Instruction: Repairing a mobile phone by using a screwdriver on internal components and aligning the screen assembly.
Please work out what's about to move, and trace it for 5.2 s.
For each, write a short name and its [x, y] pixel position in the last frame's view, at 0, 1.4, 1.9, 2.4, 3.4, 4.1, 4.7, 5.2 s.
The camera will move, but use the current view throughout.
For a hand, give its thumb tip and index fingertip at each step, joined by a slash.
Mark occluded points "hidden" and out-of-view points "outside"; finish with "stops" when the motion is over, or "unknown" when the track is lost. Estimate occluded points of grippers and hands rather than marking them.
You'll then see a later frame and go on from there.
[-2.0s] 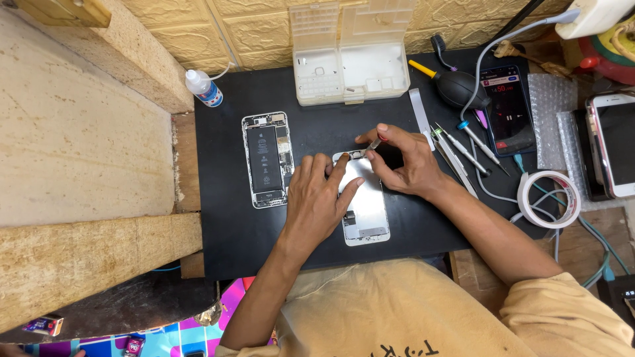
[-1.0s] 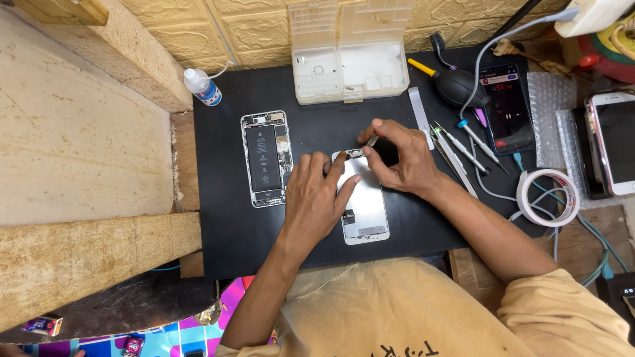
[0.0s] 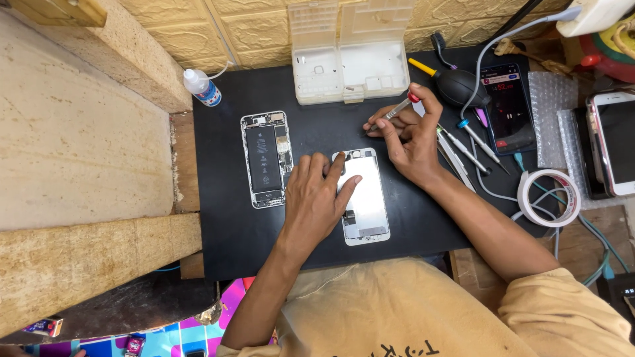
red-capped precision screwdriver: [394, 111] [399, 103] [381, 135] [376, 138] [363, 143] [363, 144] [403, 119] [470, 87]
right hand: [383, 120]/[412, 86] [388, 112]/[423, 75] [367, 144]/[396, 109] [366, 147]/[387, 114] [354, 149]/[364, 123] [356, 150]/[364, 127] [385, 132]/[427, 91] [454, 109]/[498, 47]

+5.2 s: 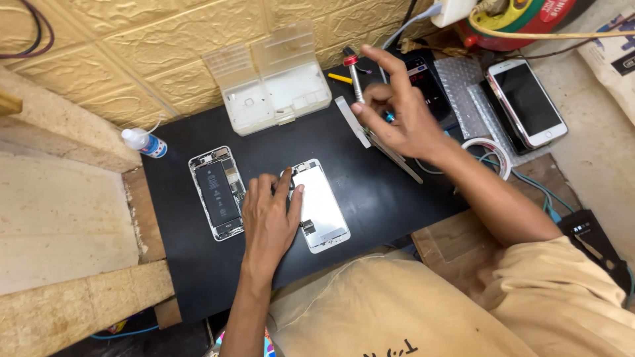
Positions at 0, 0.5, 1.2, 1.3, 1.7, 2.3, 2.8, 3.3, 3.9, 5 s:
red-capped precision screwdriver: [356, 84] [418, 138] stops
white phone screen assembly with metal backplate: [316, 205] [319, 203] [314, 203] [313, 201] [312, 202] [312, 202] [313, 204] [313, 204] [313, 201] [318, 188]
left hand: [300, 187]/[289, 168] [304, 185]/[293, 171] [298, 184]/[287, 170] [298, 183]/[288, 170] [299, 184]/[287, 171] [299, 186]/[287, 172] [291, 187]/[287, 170] [287, 188]/[283, 170] [286, 188]/[283, 169] [290, 191]/[286, 173]
right hand: [355, 106]/[368, 47] [422, 145]/[415, 127] [365, 283]/[367, 276] [325, 302]/[326, 294] [276, 174]/[281, 176] [449, 289]/[468, 309] [332, 177]/[323, 158] [313, 213]/[311, 163] [306, 241]/[303, 175] [330, 220]/[312, 163]

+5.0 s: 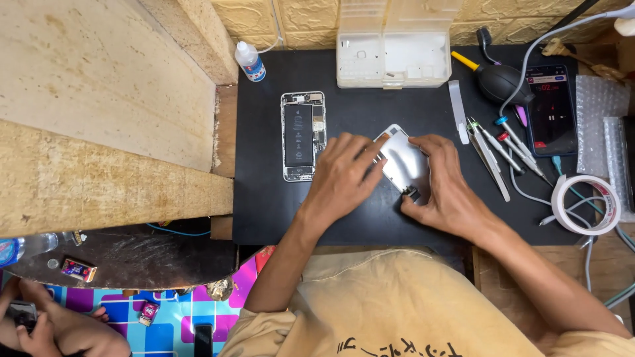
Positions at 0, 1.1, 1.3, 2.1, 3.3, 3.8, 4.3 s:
white phone screen assembly with metal backplate: [405, 167] [413, 152] [413, 152] [411, 151] [409, 150] [439, 128] [453, 113]
open phone body with exposed battery: [304, 136] [306, 136] [305, 139] [327, 165] [324, 170] [363, 169] [396, 157]
left hand: [382, 159]/[386, 140] [298, 171]/[282, 146] [297, 172]/[283, 149] [325, 197]/[328, 136] [326, 194]/[321, 152] [368, 189]/[353, 155] [405, 202]/[411, 158]
right hand: [404, 202]/[411, 139] [300, 190]/[311, 120] [297, 187]/[311, 120] [391, 191]/[394, 131] [401, 175]/[420, 123] [440, 161]/[466, 113] [454, 145]/[484, 99]

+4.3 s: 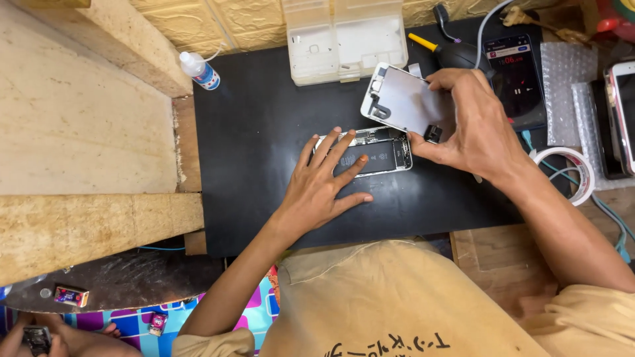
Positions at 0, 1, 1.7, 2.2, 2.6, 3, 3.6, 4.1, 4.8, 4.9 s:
white phone screen assembly with metal backplate: [410, 104] [350, 113] [353, 115] [357, 110] stops
left hand: [372, 200]/[372, 155] [331, 107]/[331, 100] [334, 104]/[335, 100] [339, 104]/[340, 96] [341, 106]/[341, 98] stops
right hand: [412, 138]/[434, 88] [386, 145]/[387, 132] [378, 151]/[372, 136] stops

